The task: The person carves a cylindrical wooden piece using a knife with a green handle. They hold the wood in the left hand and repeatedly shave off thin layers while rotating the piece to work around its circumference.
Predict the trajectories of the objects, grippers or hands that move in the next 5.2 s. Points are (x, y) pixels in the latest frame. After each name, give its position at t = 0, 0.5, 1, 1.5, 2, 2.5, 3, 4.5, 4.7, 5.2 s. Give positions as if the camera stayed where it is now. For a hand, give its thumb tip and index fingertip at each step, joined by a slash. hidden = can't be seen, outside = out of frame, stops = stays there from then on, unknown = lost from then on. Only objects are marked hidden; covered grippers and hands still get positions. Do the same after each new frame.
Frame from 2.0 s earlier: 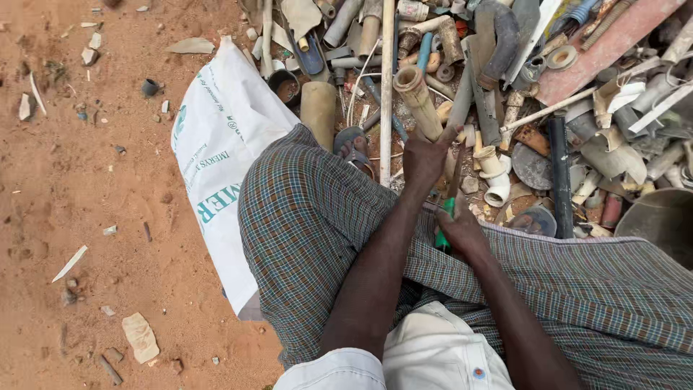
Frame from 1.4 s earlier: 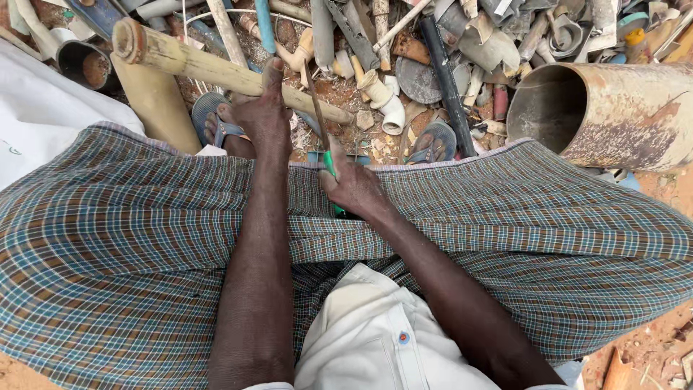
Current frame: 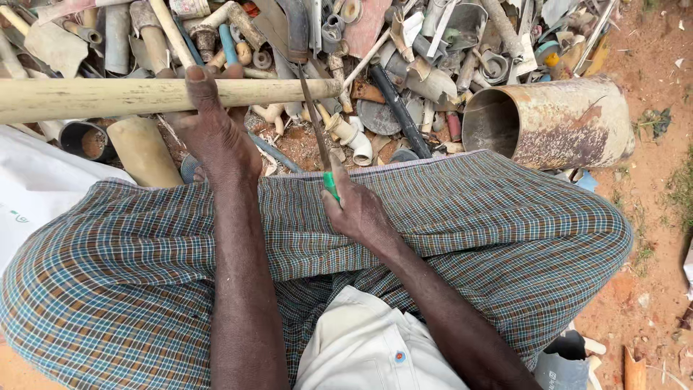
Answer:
long cream-colored pipe: (162, 94) (188, 97) (188, 104) (180, 97) (198, 96) (200, 92) (197, 90) (191, 101) (182, 97) (217, 93)
green-handled knife: (323, 154) (342, 153) (363, 138) (363, 133) (339, 147) (321, 150) (328, 160) (344, 158) (364, 139) (302, 162)
left hand: (189, 81)/(173, 77) (160, 81)/(155, 63) (158, 86)/(169, 72) (149, 92)/(172, 74) (164, 88)/(156, 64) (177, 78)/(173, 61) (134, 84)/(149, 46) (149, 106)/(183, 73) (141, 102)/(176, 73) (225, 81)/(211, 64)
right hand: (327, 195)/(340, 154) (353, 187)/(359, 149) (364, 156)/(356, 151) (353, 172)/(370, 137) (333, 184)/(346, 148) (325, 191)/(336, 153) (331, 194)/(339, 163) (342, 184)/(354, 152) (358, 171)/(372, 140) (315, 209)/(323, 165)

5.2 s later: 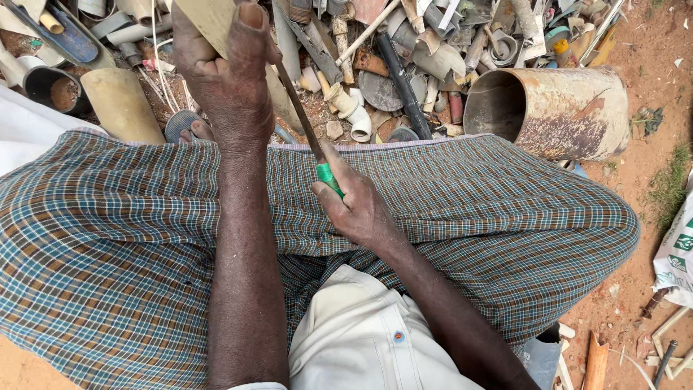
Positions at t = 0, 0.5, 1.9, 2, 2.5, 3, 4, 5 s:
long cream-colored pipe: (233, 38) (220, 49) (360, 98) (370, 102) (388, 116) (380, 126) outside (183, 36)
green-handled knife: (310, 132) (319, 126) (469, 94) (469, 92) (432, 95) (407, 96) (424, 89) (382, 115)
left hand: (246, 23)/(227, 2) (195, 14)/(205, 6) (271, 80)/(309, 78) (283, 84)/(325, 90) (387, 145)/(373, 108) (388, 149)/(391, 106) (346, 6)/outside (292, 53)/(260, 29)
right hand: (318, 184)/(331, 138) (322, 174)/(336, 127) (454, 118)/(431, 120) (453, 119)/(434, 123) (405, 120)/(407, 118) (379, 140)/(388, 125) (410, 136)/(428, 91) (386, 171)/(396, 127)

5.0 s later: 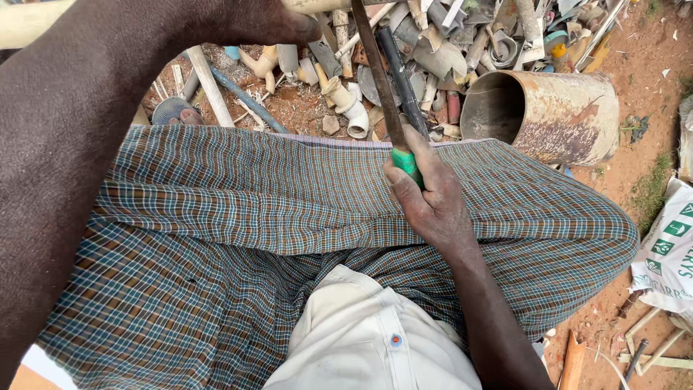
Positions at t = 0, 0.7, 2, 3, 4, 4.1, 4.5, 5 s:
long cream-colored pipe: (184, 13) (14, 57) (157, 29) (279, 40) (323, 30) (317, 32) (311, 37) (304, 65)
green-handled knife: (390, 114) (368, 95) (398, 95) (407, 102) (426, 100) (425, 103) (394, 106) (356, 115)
left hand: (300, 41)/(267, 13) (293, 32)/(264, 22) (305, 62)/(265, 41) (347, 61)/(305, 35) (350, 67)/(343, 11) (342, 58)/(329, 16) (336, 67)/(325, 19) (324, 79)/(311, 42)
right hand: (390, 172)/(403, 127) (364, 140)/(382, 94) (378, 135)/(404, 94) (393, 134)/(412, 96) (408, 136)/(428, 97) (407, 136)/(427, 96) (383, 154)/(399, 107) (352, 158)/(358, 108)

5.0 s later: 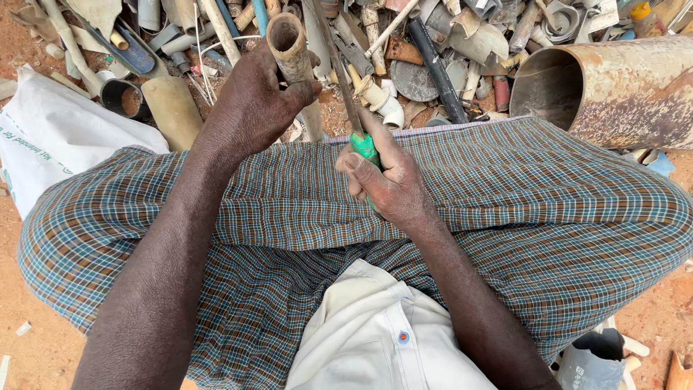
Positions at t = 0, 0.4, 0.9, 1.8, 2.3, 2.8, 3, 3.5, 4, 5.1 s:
long cream-colored pipe: (300, 76) (293, 76) (296, 66) (281, 122) (282, 129) (280, 133) (276, 131) (270, 129) (275, 129) (283, 130)
green-handled knife: (353, 114) (362, 104) (333, 113) (318, 134) (280, 150) (315, 145) (300, 144) (320, 141) (289, 145) (324, 142)
left hand: (319, 85)/(305, 54) (313, 84)/(293, 42) (315, 65)/(304, 51) (239, 112)/(262, 92) (234, 125)/(237, 100) (240, 132)/(240, 98) (237, 129)/(242, 99) (219, 122)/(244, 136) (223, 121)/(245, 107) (249, 123)/(265, 111)
right hand: (351, 154)/(359, 107) (358, 135)/(370, 97) (333, 145)/(339, 109) (322, 173)/(329, 133) (289, 197)/(292, 147) (310, 180)/(318, 142) (305, 188)/(309, 140) (315, 161)/(324, 132) (295, 185)/(298, 136) (321, 167)/(330, 132)

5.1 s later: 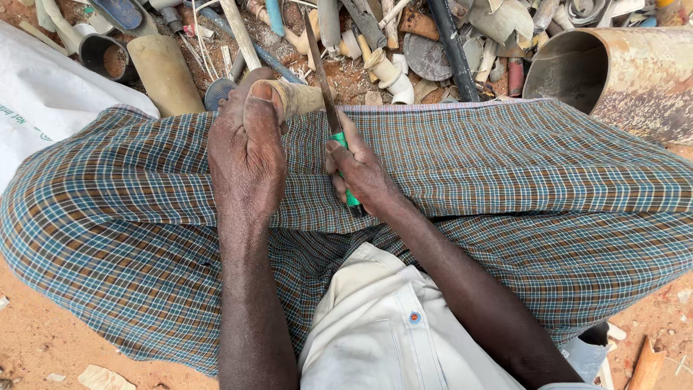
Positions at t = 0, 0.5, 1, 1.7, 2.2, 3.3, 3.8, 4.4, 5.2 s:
green-handled knife: (332, 115) (299, 118) (327, 111) (331, 114) (315, 113) (334, 116) (315, 114) (316, 116) (309, 125)
left hand: (258, 88)/(274, 75) (246, 89)/(272, 102) (258, 89)/(274, 80) (250, 88)/(268, 77) (266, 90)/(284, 88) (259, 84)/(271, 87) (262, 83)/(277, 91) (261, 80)/(277, 95) (258, 80)/(272, 97)
right hand: (328, 142)/(338, 104) (300, 171)/(312, 111) (323, 140)/(335, 106) (323, 147)/(334, 108) (322, 162)/(325, 106) (331, 147)/(338, 110) (324, 161)/(326, 109) (326, 164)/(323, 113) (327, 176)/(322, 125)

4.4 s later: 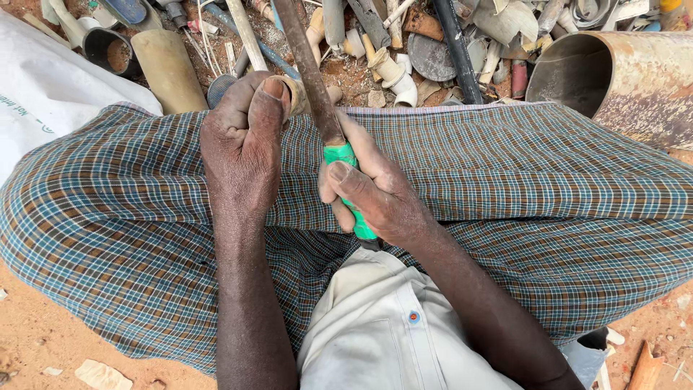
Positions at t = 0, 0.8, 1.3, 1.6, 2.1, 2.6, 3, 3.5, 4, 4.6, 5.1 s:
long cream-colored pipe: (300, 96) (297, 100) (294, 97) (306, 96) (303, 99) (303, 100) (301, 102) (309, 102) (315, 103) stops
green-handled knife: (325, 117) (318, 126) (325, 123) (313, 122) (332, 117) (306, 132) (310, 132) (337, 119) (329, 124) (326, 127) (332, 123)
left hand: (271, 79)/(287, 95) (269, 80)/(282, 97) (254, 84)/(275, 89) (264, 85)/(282, 97) (264, 83)/(281, 102) (254, 84)/(278, 97) (255, 83)/(275, 95) (279, 91)/(288, 96) stops
right hand: (335, 165)/(332, 114) (335, 177)/(331, 126) (331, 165)/(336, 122) (319, 178)/(320, 122) (334, 161)/(340, 111) (313, 187)/(314, 132) (315, 174)/(320, 120) (335, 157)/(344, 121) (341, 175)/(334, 124) (337, 182)/(329, 127) (330, 163)/(340, 119)

